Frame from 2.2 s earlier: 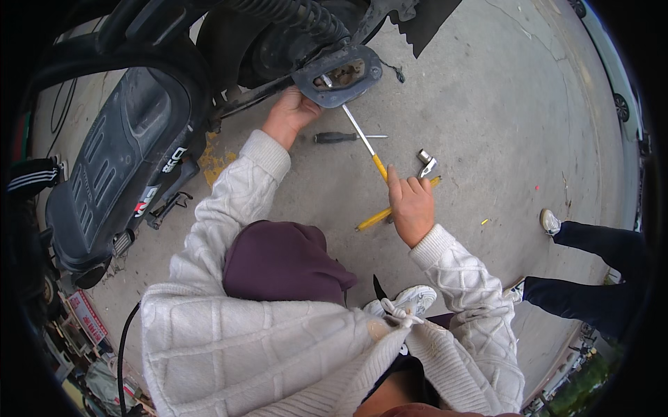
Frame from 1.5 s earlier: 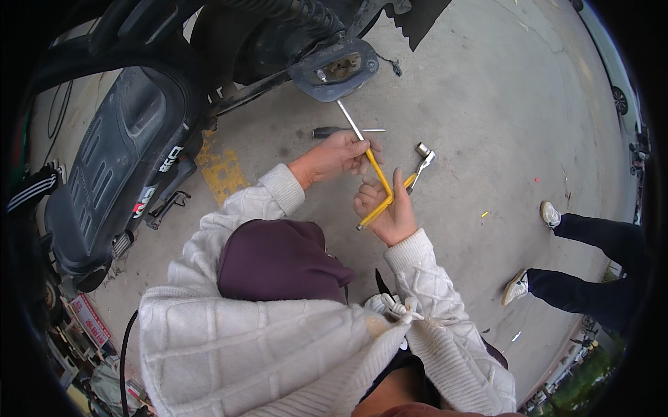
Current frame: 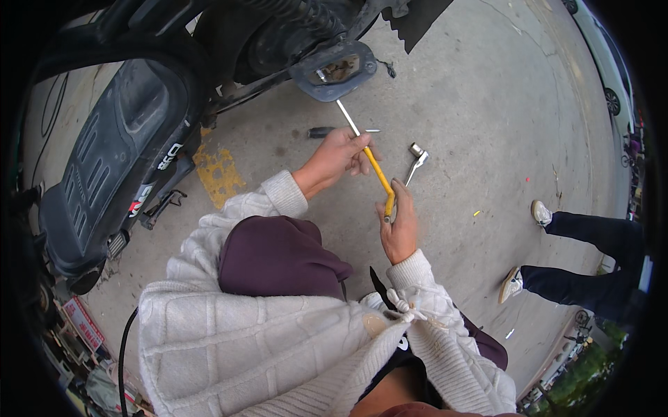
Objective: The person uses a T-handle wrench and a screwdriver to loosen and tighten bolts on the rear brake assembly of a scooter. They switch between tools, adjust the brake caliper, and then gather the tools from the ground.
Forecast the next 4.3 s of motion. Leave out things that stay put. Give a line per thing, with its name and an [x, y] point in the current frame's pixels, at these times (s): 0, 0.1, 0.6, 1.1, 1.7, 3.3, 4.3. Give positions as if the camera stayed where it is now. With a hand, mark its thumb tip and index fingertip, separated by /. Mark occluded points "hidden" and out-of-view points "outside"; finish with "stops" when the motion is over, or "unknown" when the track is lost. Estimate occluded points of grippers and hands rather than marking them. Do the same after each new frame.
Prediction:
yellow T-handle socket wrench: [368, 152] [367, 150] [367, 148] [361, 146] [365, 149] [357, 150] [376, 134]
left hand: [367, 132]/[369, 148] [368, 132]/[369, 146] [362, 129]/[368, 141] [357, 124]/[361, 133] [356, 118]/[361, 130] [406, 180]/[393, 184] [357, 94]/[365, 98]
right hand: [389, 197]/[389, 190] [397, 194]/[381, 197] [382, 202]/[389, 183] [389, 194]/[401, 182] [396, 183]/[389, 185] [363, 168]/[356, 169] [389, 164]/[395, 151]

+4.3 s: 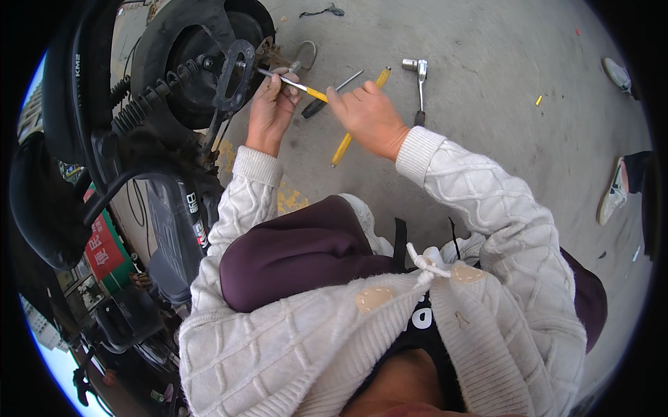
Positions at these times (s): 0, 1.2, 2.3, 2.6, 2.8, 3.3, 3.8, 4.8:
yellow T-handle socket wrench: [312, 92] [326, 74] [320, 84] [320, 91] [313, 91] [304, 84] [315, 86] [303, 93]
left hand: [273, 74]/[286, 69] [283, 78]/[293, 82] [194, 23]/[199, 24] [199, 25]/[196, 26] [193, 28]/[193, 28] [198, 27]/[195, 27] [205, 25]/[201, 26] [202, 22]/[199, 23]
right hand: [342, 108]/[335, 94] [355, 90]/[344, 74] [345, 106]/[344, 95] [341, 111]/[344, 106] [341, 112]/[341, 106] [344, 106]/[326, 85] [349, 108]/[332, 88] [332, 101]/[314, 104]

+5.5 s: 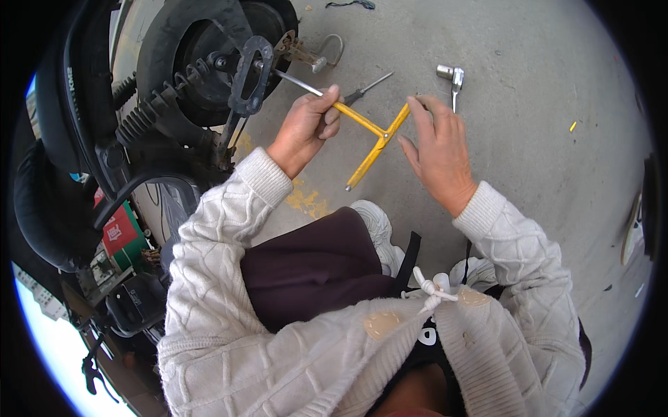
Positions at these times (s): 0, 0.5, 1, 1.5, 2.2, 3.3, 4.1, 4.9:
yellow T-handle socket wrench: [339, 106] [351, 102] [352, 97] [358, 90] [362, 90] [358, 92] [346, 97] [329, 97]
left hand: [333, 87]/[339, 103] [336, 84]/[348, 102] [338, 79]/[348, 94] [333, 70]/[348, 82] [325, 69]/[342, 81] [314, 64]/[329, 76] [302, 64]/[315, 75] [353, 91]/[355, 105]
right hand: [386, 149]/[401, 119] [406, 113]/[393, 132] [409, 117]/[408, 143] [419, 115]/[409, 141] [422, 120]/[423, 141] [416, 124]/[417, 147] [399, 120]/[378, 131] [366, 204]/[340, 198]

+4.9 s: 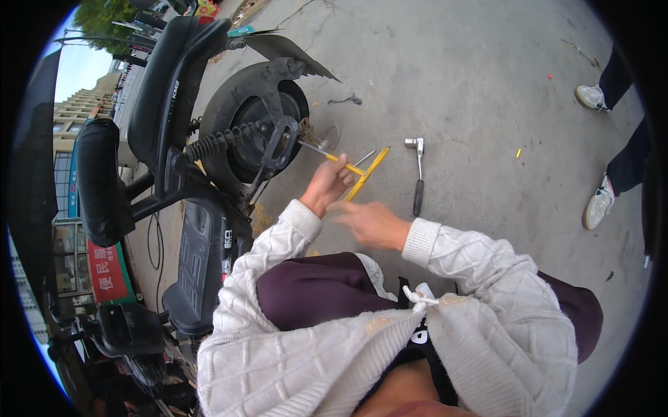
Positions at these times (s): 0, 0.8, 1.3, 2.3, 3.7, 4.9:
yellow T-handle socket wrench: [331, 157] [335, 156] [338, 154] [349, 162] [348, 166] [392, 201]
left hand: [346, 154]/[347, 162] [344, 146]/[344, 157] [353, 147]/[352, 157] [345, 149]/[345, 158] [305, 139]/[311, 136] [330, 158]/[338, 152]
right hand: [357, 225]/[338, 223] [367, 173]/[355, 183] [368, 179]/[360, 151] [366, 215]/[340, 200] [347, 171]/[355, 177] [401, 206]/[406, 209]

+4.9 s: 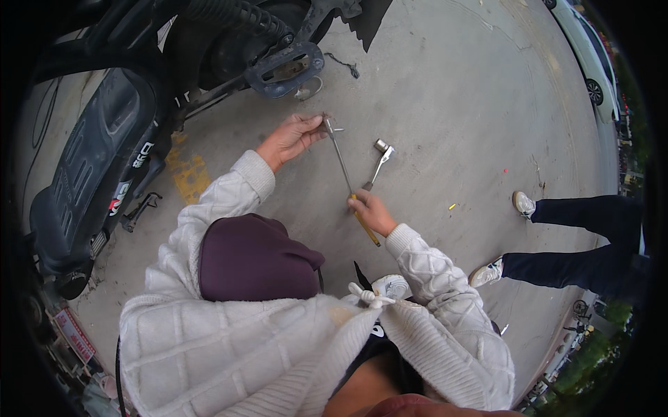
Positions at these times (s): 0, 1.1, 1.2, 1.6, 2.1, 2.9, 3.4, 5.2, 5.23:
yellow T-handle socket wrench: [352, 195] [342, 207] [342, 208] [342, 209] [347, 204] [344, 205] [343, 214] [353, 182] [360, 171]
small metal bolt: [325, 118] [325, 124] [325, 124] [324, 123] [321, 122] [302, 97] [314, 106] [330, 93] [336, 94]
left hand: [319, 117]/[329, 116] [321, 116]/[325, 117] [320, 116]/[325, 118] [320, 116]/[325, 117] [316, 114]/[324, 115] [290, 96]/[301, 94] [305, 106]/[312, 98] [315, 87]/[326, 88] [323, 89]/[331, 90]
right hand: [350, 201]/[351, 205] [342, 215]/[332, 215] [341, 215]/[331, 214] [342, 217]/[333, 218] [342, 210]/[348, 214] [342, 212]/[345, 217] [340, 220]/[341, 223] [344, 188]/[340, 194] [353, 178]/[347, 184]

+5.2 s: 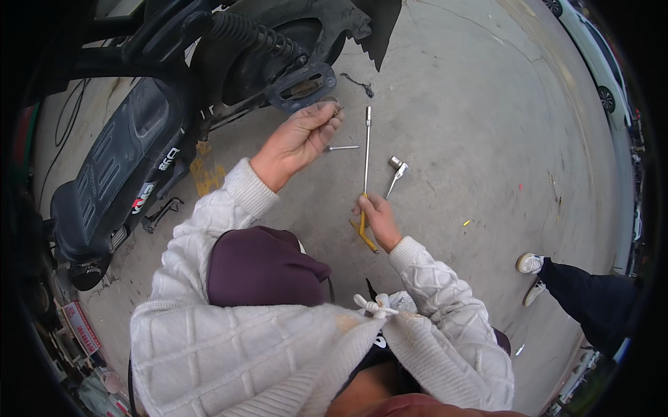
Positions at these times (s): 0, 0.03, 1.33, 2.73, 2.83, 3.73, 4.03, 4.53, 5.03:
yellow T-handle socket wrench: [365, 195] [372, 184] [419, 151] [409, 150] [410, 149] [402, 149] [397, 153] [399, 152] [392, 156]
small metal bolt: [339, 108] [344, 108] [384, 143] [375, 143] [375, 144] [368, 149] [366, 153] [341, 130] [330, 131]
left hand: [326, 102]/[335, 104] [332, 104]/[340, 105] [377, 147]/[380, 136] [367, 142]/[368, 133] [369, 145]/[371, 132] [365, 150]/[366, 139] [361, 153]/[364, 147] [330, 127]/[346, 124] [324, 129]/[337, 129]
right hand: [357, 201]/[353, 207] [364, 191]/[360, 196] [393, 145]/[387, 140] [386, 147]/[380, 145] [388, 146]/[381, 144] [379, 148]/[376, 149] [377, 151]/[375, 153] [384, 149]/[382, 155] [377, 153]/[378, 158]

